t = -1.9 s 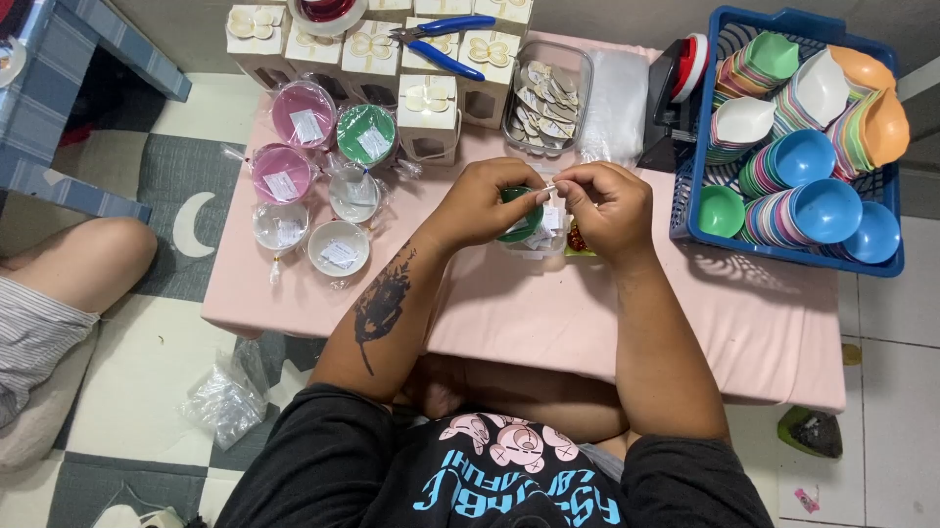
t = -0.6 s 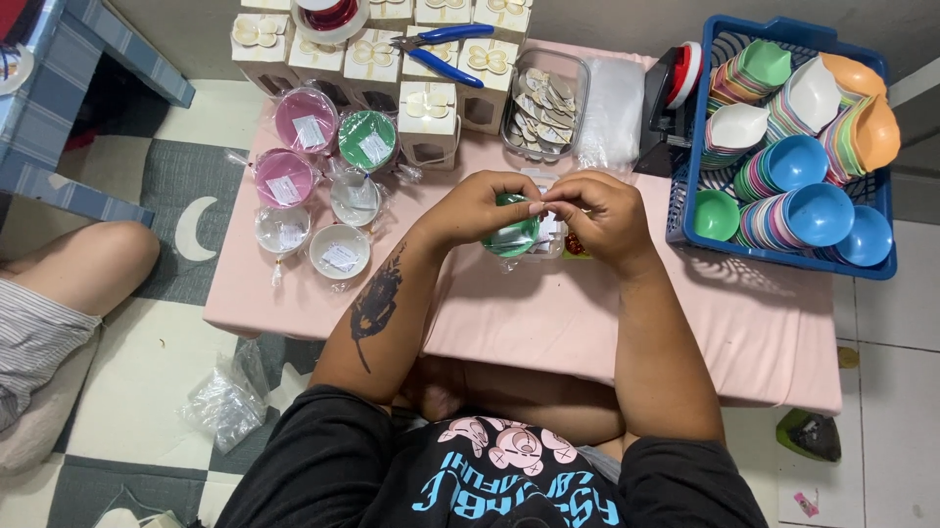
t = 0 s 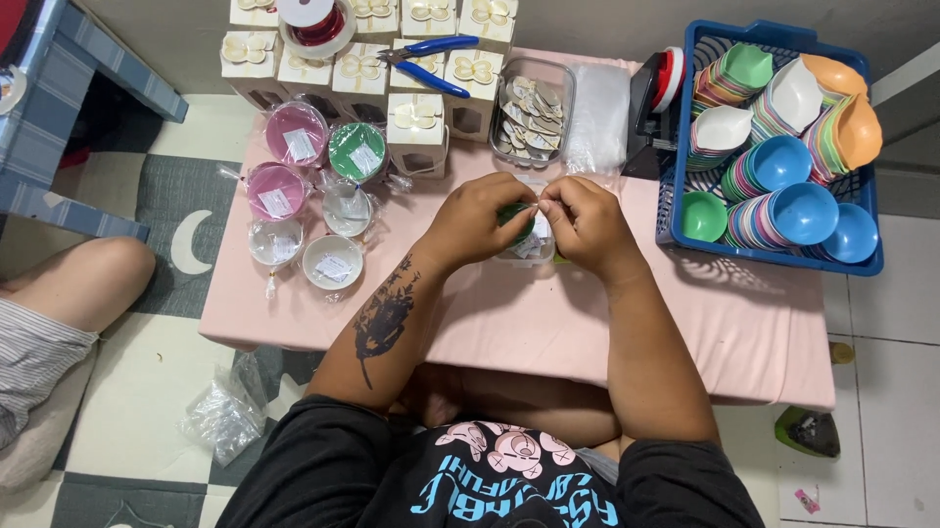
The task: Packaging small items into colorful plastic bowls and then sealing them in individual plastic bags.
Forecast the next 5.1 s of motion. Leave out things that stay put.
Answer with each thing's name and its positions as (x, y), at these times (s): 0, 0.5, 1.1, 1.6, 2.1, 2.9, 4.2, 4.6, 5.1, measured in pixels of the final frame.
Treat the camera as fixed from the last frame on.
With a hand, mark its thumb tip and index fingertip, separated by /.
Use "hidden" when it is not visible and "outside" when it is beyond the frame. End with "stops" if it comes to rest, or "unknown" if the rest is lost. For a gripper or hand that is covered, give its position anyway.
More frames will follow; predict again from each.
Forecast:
gold twist tie: hidden hidden hidden hidden hidden (566, 197) (546, 184) (538, 190) (538, 190)
left hand: (526, 215)/(531, 205) (539, 220)/(543, 217) (542, 197)/(542, 200) (539, 198)/(540, 201) (538, 199)/(540, 203) (544, 206)/(546, 209) (525, 184)/(533, 183) (528, 192)/(539, 192) (530, 201)/(540, 203)
right hand: (539, 199)/(542, 205) (553, 200)/(558, 217) (604, 193)/(605, 198) (595, 234)/(597, 225) (592, 218)/(589, 215) (575, 199)/(572, 195) (550, 183)/(550, 182) (542, 195)/(555, 177) (538, 205)/(547, 174)

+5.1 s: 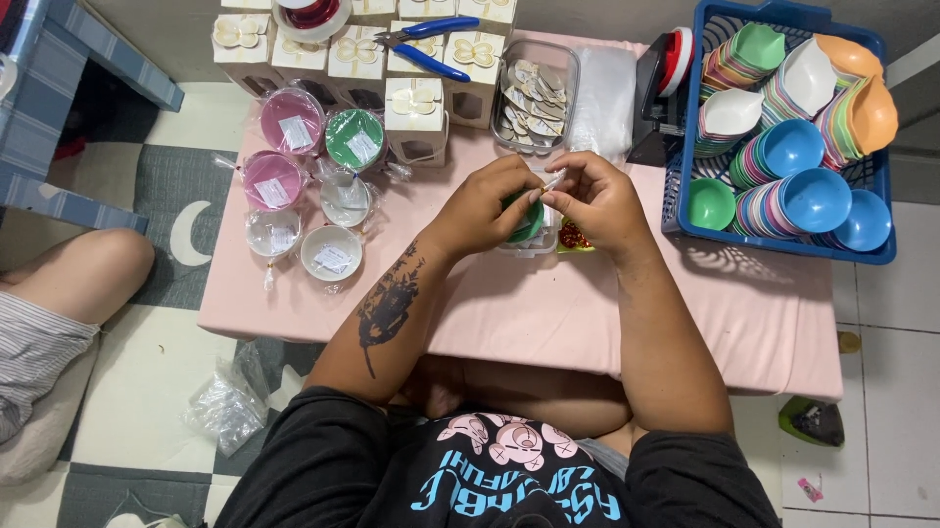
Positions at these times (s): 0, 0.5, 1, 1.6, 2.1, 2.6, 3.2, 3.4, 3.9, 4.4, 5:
left hand: (534, 192)/(544, 195) (536, 195)/(541, 194) (531, 173)/(537, 184) (529, 170)/(534, 185) (532, 175)/(537, 187) (537, 173)/(538, 161) (542, 185)/(545, 171) (539, 181)/(544, 169) (539, 179)/(542, 168) (532, 177)/(531, 168) (533, 187)/(534, 179)
right hand: (541, 197)/(550, 165) (541, 202)/(551, 180) (556, 181)/(570, 146) (554, 187)/(565, 147) (548, 189)/(562, 147) (554, 181)/(560, 161) (551, 176)/(556, 172) (553, 173)/(554, 172) (557, 173)/(557, 172) (569, 212)/(566, 207) (611, 289)/(608, 284)

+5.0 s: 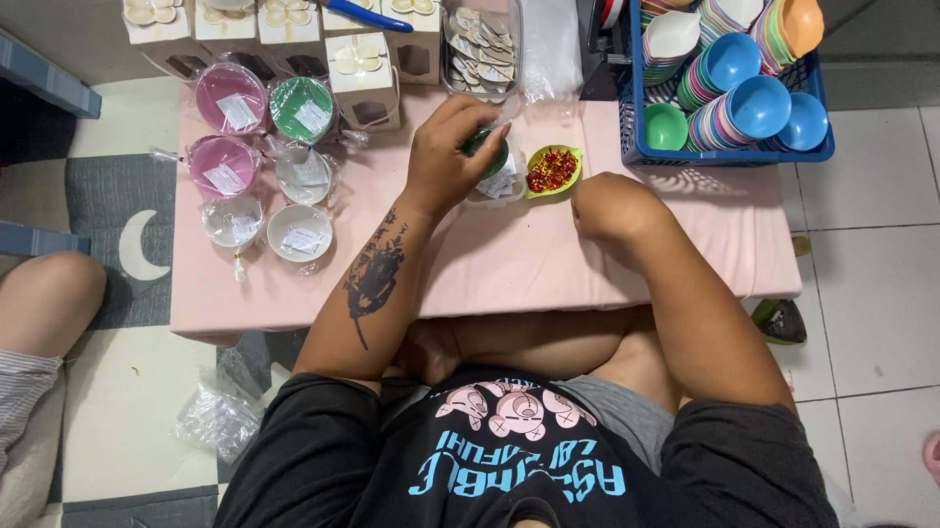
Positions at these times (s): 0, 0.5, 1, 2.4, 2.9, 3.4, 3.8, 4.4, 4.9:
gold twist tie: hidden hidden hidden hidden hidden (516, 122) (514, 91) (494, 103) (503, 94)
left hand: (501, 128)/(501, 119) (504, 132)/(502, 122) (508, 131)/(509, 122) (510, 134)/(514, 125) (509, 134)/(513, 125) (503, 124)/(513, 121) (491, 109)/(504, 121) (496, 124)/(510, 135) (500, 126)/(503, 109)
right hand: (591, 227)/(588, 224) (598, 225)/(595, 224) (580, 172)/(572, 168) (575, 215)/(570, 218) (549, 215)/(551, 219) (529, 121)/(522, 122) (526, 80)/(529, 81) (498, 118)/(500, 100) (513, 97)/(516, 105)

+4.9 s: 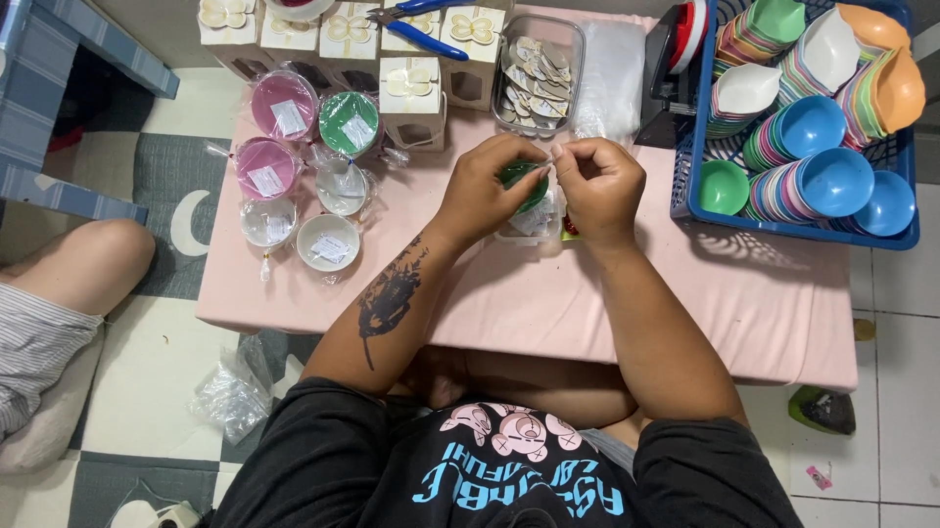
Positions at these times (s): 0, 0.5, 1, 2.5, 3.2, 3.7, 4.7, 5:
gold twist tie: (547, 144) (558, 136) (568, 128) (540, 155) (544, 153) hidden hidden hidden
left hand: (541, 173)/(546, 159) (542, 172)/(546, 164) (526, 156)/(530, 152) (536, 164)/(539, 159) (536, 165)/(544, 157) (538, 160)/(546, 152) (539, 169)/(534, 155) (534, 158)/(530, 157)
right hand: (558, 147)/(560, 155) (563, 146)/(565, 155) (586, 132)/(579, 125) (545, 159)/(552, 146) (549, 151)/(550, 150) (555, 150)/(556, 151) (543, 160)/(556, 159) (538, 163)/(545, 158)

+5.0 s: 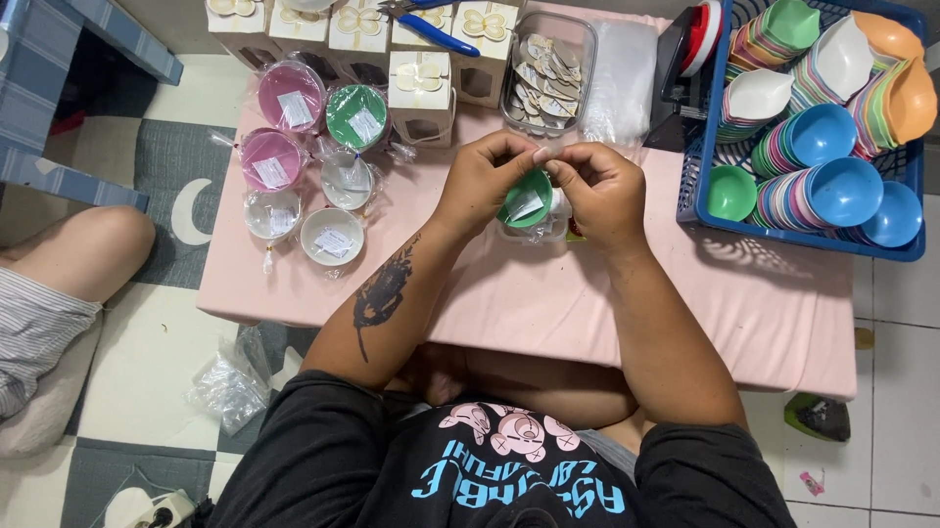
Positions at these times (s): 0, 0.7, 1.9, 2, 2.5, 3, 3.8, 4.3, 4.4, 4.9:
green bowl in clear plastic bag: (524, 197) (524, 200) (516, 203) (517, 203) (523, 189) (522, 189) (523, 196) (523, 190) (522, 190) (532, 176)
right hand: (550, 161)/(557, 157) (554, 163)/(550, 163) (555, 163)/(555, 162) (557, 163)/(556, 162) (548, 165)/(542, 157) (544, 167)/(540, 154) (551, 169)/(549, 162) (550, 169)/(554, 157) (550, 169)/(554, 158) (572, 155)/(572, 151)

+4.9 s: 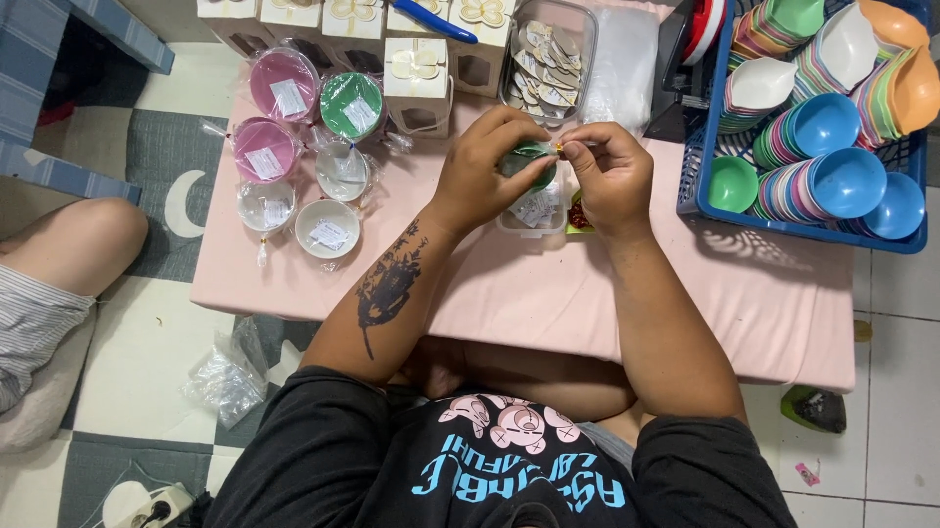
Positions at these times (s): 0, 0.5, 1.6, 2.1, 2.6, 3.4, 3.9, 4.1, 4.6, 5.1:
green bowl in clear plastic bag: (529, 164) (525, 165) (526, 197) (511, 169) (538, 151) (538, 144) (549, 158) (532, 179) (322, 193) (324, 212)
gold twist tie: (560, 148) (551, 149) (551, 154) hidden hidden (584, 124) hidden hidden hidden hidden
left hand: (548, 158)/(548, 137) (546, 159)/(549, 143) (549, 184)/(544, 178) (511, 125)/(500, 142) (515, 123)/(522, 123) (498, 111)/(501, 146) (548, 185)/(550, 125) (529, 213)/(533, 136) (354, 203)/(301, 183) (355, 226)/(312, 211)
right hand: (570, 143)/(570, 139) (559, 144)/(563, 144) (550, 152)/(555, 149) (533, 186)/(536, 135) (567, 151)/(569, 131) (578, 141)/(574, 112) (581, 148)/(567, 134) (562, 163)/(549, 151) (549, 167)/(536, 148) (545, 168)/(538, 154)

